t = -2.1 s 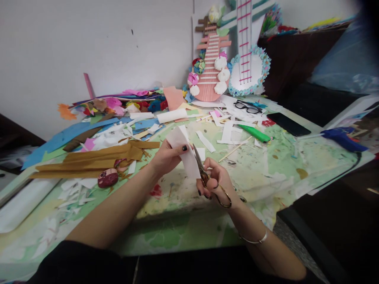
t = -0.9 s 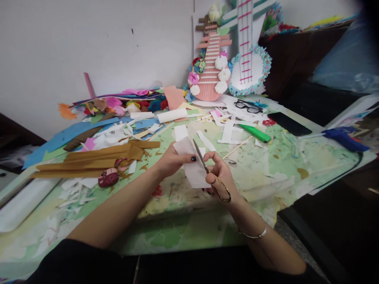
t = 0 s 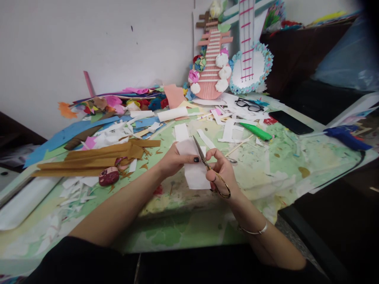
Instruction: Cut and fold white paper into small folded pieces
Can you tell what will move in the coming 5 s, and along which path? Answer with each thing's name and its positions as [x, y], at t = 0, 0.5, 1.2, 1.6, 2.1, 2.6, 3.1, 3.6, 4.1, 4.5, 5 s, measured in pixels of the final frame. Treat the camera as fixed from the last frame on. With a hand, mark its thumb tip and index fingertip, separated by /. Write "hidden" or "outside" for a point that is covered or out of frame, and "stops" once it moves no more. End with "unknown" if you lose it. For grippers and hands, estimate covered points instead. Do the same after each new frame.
gold-handled scissors: [210, 170] [229, 156] [238, 158] [238, 157] [238, 158] [237, 158] [199, 176] [204, 170] [207, 167] stops
white paper rectangle: [193, 165] [190, 152] [184, 127] [181, 128] stops
white paper rectangle: [202, 152] [202, 152] [202, 152] [202, 152] [188, 136] [176, 129] [186, 133] [186, 136] [189, 135] stops
left hand: [199, 160]/[199, 153] [193, 148]/[192, 141] [185, 130]/[177, 126] [190, 133]/[188, 127] [189, 135]/[189, 135] [178, 127]/[185, 118] [180, 123]/[187, 126] [186, 130]/[186, 129] [188, 132]/[188, 132] [194, 136]/[187, 123] [195, 136]/[197, 122]
right hand: [205, 173]/[210, 160] [229, 150]/[229, 148] [237, 152]/[236, 149] [238, 152]/[236, 149] [237, 152]/[235, 150] [237, 153]/[235, 150] [193, 180]/[192, 182] [199, 169]/[196, 176] [206, 161]/[199, 172] [206, 158]/[197, 170] [206, 161]/[195, 168]

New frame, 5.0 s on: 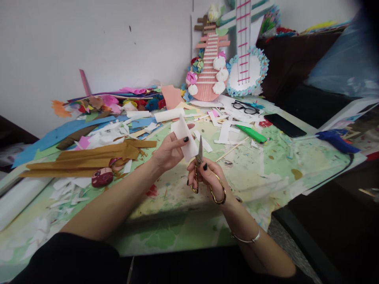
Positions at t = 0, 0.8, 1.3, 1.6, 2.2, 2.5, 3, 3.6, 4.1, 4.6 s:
white paper rectangle: [185, 139] [184, 140] [183, 138] [183, 138] [186, 142] [188, 144] [189, 145] [185, 152] [187, 154] [190, 156]
left hand: [190, 138]/[192, 124] [192, 141]/[190, 134] [192, 140]/[189, 136] [192, 141]/[189, 136] [194, 146]/[193, 140] [196, 149]/[196, 141] [197, 151]/[197, 144] [186, 142]/[189, 144] [190, 144]/[191, 147] [194, 147]/[195, 147]
right hand: [201, 163]/[190, 169] [203, 167]/[195, 173] [205, 167]/[193, 174] [202, 171]/[193, 175] [203, 166]/[204, 161] [205, 160]/[204, 159] [203, 161]/[204, 158] [200, 170]/[200, 163] [200, 167]/[200, 160] [204, 164]/[201, 157]

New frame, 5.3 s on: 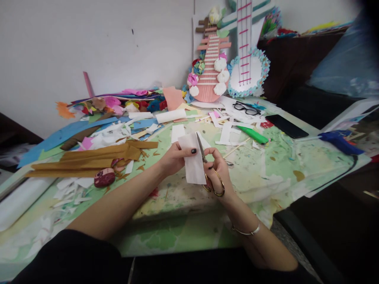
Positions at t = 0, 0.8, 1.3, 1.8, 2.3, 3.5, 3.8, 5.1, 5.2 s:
gold-handled scissors: [206, 164] [227, 151] [241, 143] stops
white paper rectangle: [192, 159] [187, 150] [178, 132] [180, 131] [180, 131] [179, 132] [179, 131] [195, 146] [195, 144]
narrow white paper strip: [205, 142] [205, 142] [205, 142] [205, 142] [200, 137] [201, 137] [201, 138] [213, 132] [213, 132]
left hand: [198, 151]/[199, 149] [192, 144]/[191, 144] [179, 128]/[176, 118] [181, 139]/[183, 137] [176, 137]/[180, 137] [175, 139]/[181, 138] [175, 136]/[179, 136] [195, 158]/[198, 159] [193, 155]/[196, 156]
right hand: [203, 162]/[205, 157] [215, 150]/[221, 147] [246, 142]/[243, 141] [205, 150]/[200, 152] [206, 150]/[200, 152] [207, 147]/[201, 149] [214, 139]/[207, 139] [204, 156]/[199, 160] [204, 154]/[199, 157]

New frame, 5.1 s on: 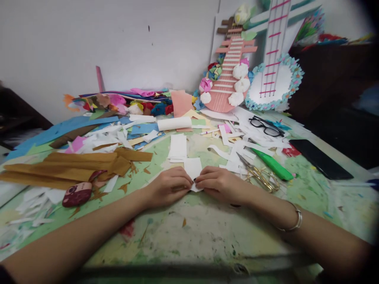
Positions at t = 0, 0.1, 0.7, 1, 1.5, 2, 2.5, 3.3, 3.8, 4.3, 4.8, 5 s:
left hand: [190, 189]/[193, 192] [188, 185]/[191, 188] [186, 193]/[189, 196] [186, 189]/[191, 198] [190, 191]/[194, 188] [188, 189]/[193, 188] [192, 189]/[193, 186] [190, 187]/[190, 191] [186, 197]/[190, 196] [183, 204]/[192, 194] stops

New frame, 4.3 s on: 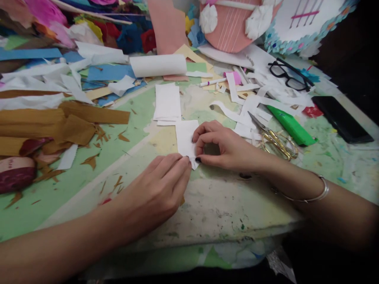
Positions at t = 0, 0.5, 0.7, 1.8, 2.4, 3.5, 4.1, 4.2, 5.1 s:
white paper rectangle: [187, 142] [187, 142] [187, 142] [187, 142] [187, 141] [190, 142] [188, 141] [188, 141] [193, 129]
left hand: [181, 181]/[191, 166] [180, 181]/[193, 166] [180, 181]/[193, 165] [180, 179]/[195, 169] [182, 187]/[197, 172] [177, 187]/[198, 169] [177, 188]/[200, 169] [176, 188]/[199, 170] [179, 159]/[174, 152]
right hand: [202, 157]/[200, 159] [200, 156]/[199, 158] [200, 157]/[200, 158] [201, 156]/[200, 150] [204, 153]/[199, 157] [189, 130]/[184, 119] [179, 126]/[178, 125] [179, 127]/[178, 125] [213, 124]/[204, 110]

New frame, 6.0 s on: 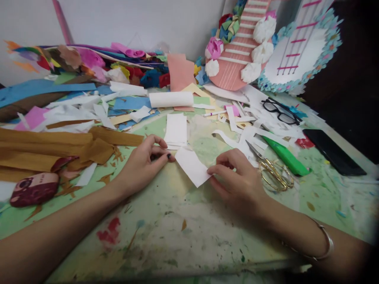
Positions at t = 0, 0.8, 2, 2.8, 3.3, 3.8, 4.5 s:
white paper rectangle: [192, 166] [190, 174] [190, 179] [190, 177] stops
left hand: [168, 155]/[167, 149] [183, 196]/[190, 193] [183, 196]/[187, 203] [186, 192]/[189, 196] [183, 191]/[183, 194] [184, 190]/[183, 193] [183, 190]/[184, 191]
right hand: [214, 173]/[210, 177] [205, 189]/[203, 192] [209, 190]/[202, 199] [200, 188]/[192, 185] [200, 189]/[193, 182] [200, 188]/[192, 181] [199, 189]/[193, 195]

